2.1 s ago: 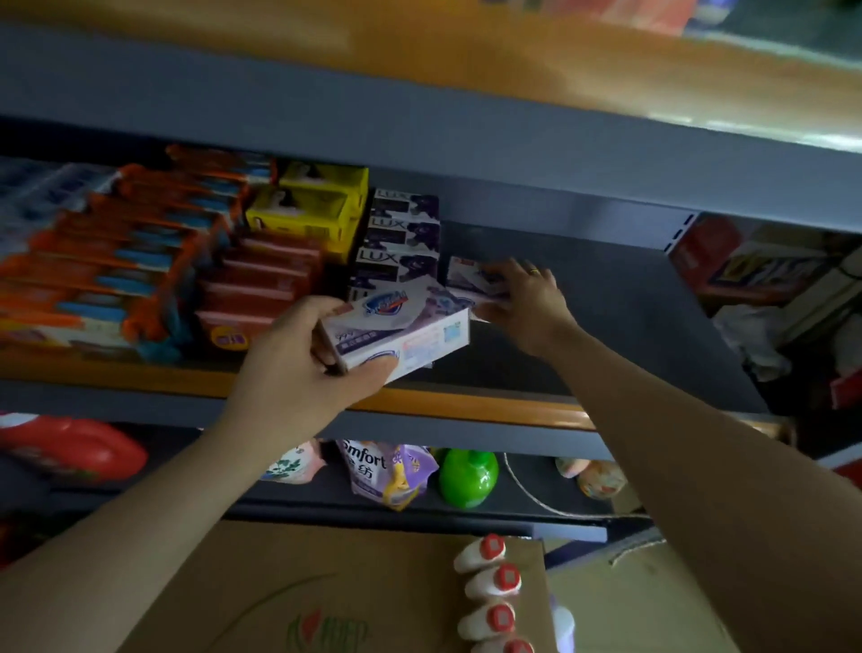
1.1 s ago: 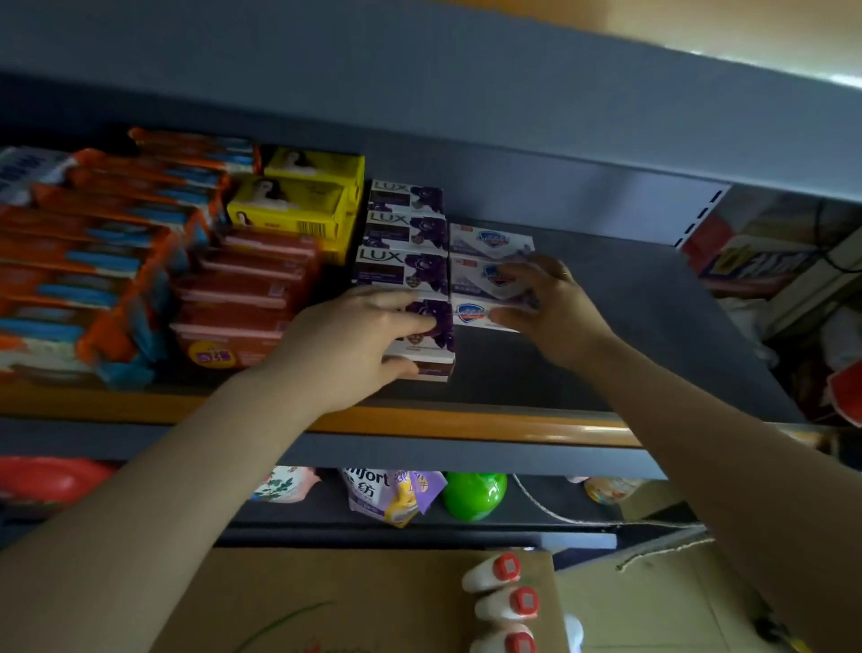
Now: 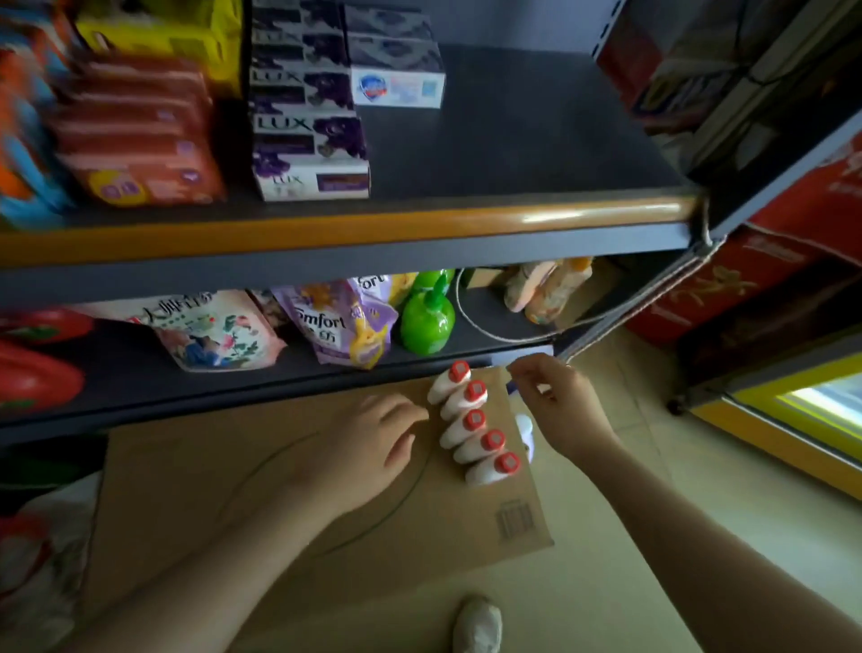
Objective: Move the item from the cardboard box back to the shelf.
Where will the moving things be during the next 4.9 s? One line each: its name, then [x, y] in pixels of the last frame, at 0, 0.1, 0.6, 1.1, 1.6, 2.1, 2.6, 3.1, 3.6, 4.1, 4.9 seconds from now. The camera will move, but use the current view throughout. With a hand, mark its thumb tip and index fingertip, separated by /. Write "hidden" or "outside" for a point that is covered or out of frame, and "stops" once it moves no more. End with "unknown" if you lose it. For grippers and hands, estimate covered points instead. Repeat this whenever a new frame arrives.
white lotion bottle with red cap: [448, 381] [448, 381] [451, 379] [442, 379] [472, 151] [465, 136] [489, 143] [525, 118] [519, 86] stops
white lotion bottle with red cap: [463, 400] [463, 400] [487, 392] [570, 365] [629, 115] [544, 128] [519, 79] [501, 64] stops
white lotion bottle with red cap: [462, 428] [462, 428] [462, 428] [462, 428] [462, 428] [462, 428] [462, 428] [462, 428] [462, 428] [462, 428] [435, 418]
left hand: [413, 436]/[427, 418] [416, 442]/[426, 427] [450, 396]/[444, 364] [453, 388]/[443, 368] [500, 185]/[484, 139] [479, 149]/[464, 103] [485, 176]/[486, 124] [489, 154]/[482, 135] [480, 154]/[465, 171] [448, 435]/[460, 411] [450, 420]/[438, 404]
right hand: [524, 380]/[509, 371] [508, 381]/[500, 370] [500, 381]/[492, 365] [580, 332]/[576, 318] [709, 24]/outside [524, 130]/[551, 85] [511, 107]/[528, 70] [532, 125]/[538, 87] [545, 109]/[567, 72] [526, 380]/[520, 380] [490, 440]/[476, 417]

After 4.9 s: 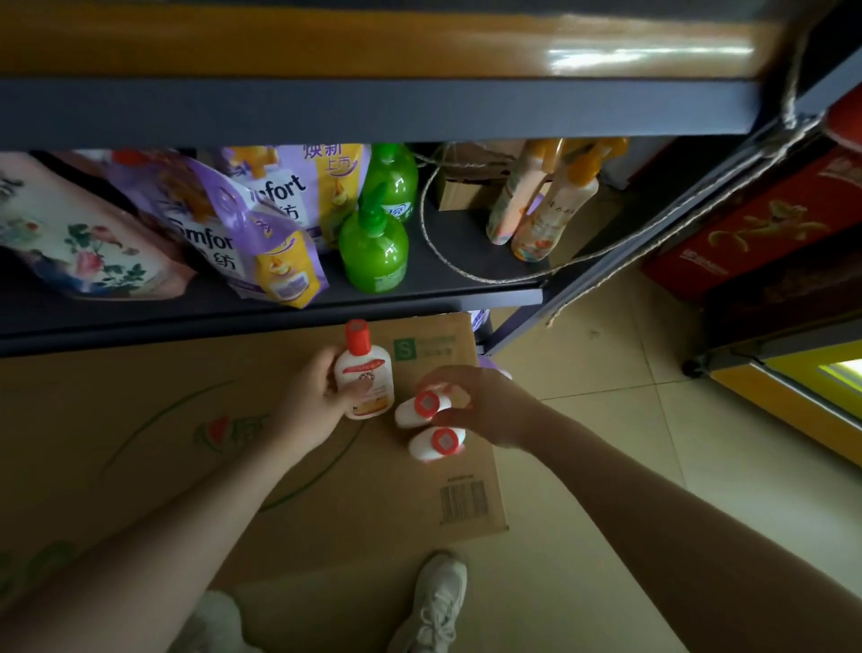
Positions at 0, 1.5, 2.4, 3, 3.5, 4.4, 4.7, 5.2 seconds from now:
white lotion bottle with red cap: [362, 376] outside outside outside outside outside outside outside
white lotion bottle with red cap: [422, 408] outside outside outside outside outside outside outside
white lotion bottle with red cap: [436, 443] [436, 443] [436, 443] [436, 443] [454, 395] outside outside outside
left hand: [381, 379]/[370, 358] outside outside [308, 181]/[364, 70] [305, 188]/[365, 72] [385, 86]/[387, 21] outside [537, 14]/outside
right hand: [427, 409]/[416, 377] outside outside [472, 462]/[435, 407] [448, 410]/[460, 381] outside outside outside

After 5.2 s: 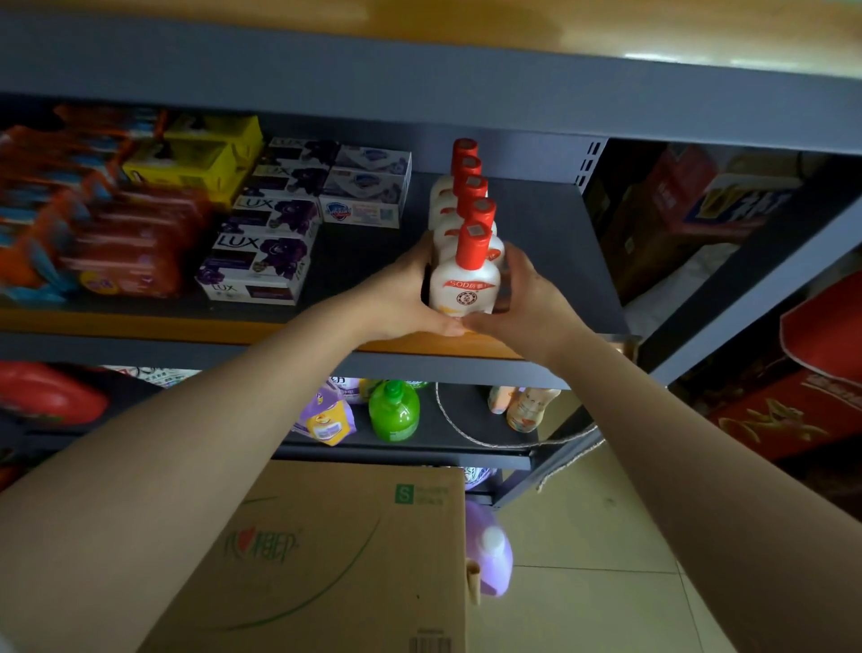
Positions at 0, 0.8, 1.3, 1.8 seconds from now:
left hand: [469, 335]/[461, 235] [377, 323]/[384, 261] [407, 261]/[436, 203] [418, 237]/[439, 187]
right hand: [460, 315]/[483, 248] [473, 308]/[510, 233] [509, 251]/[495, 184] [513, 259]/[492, 183]

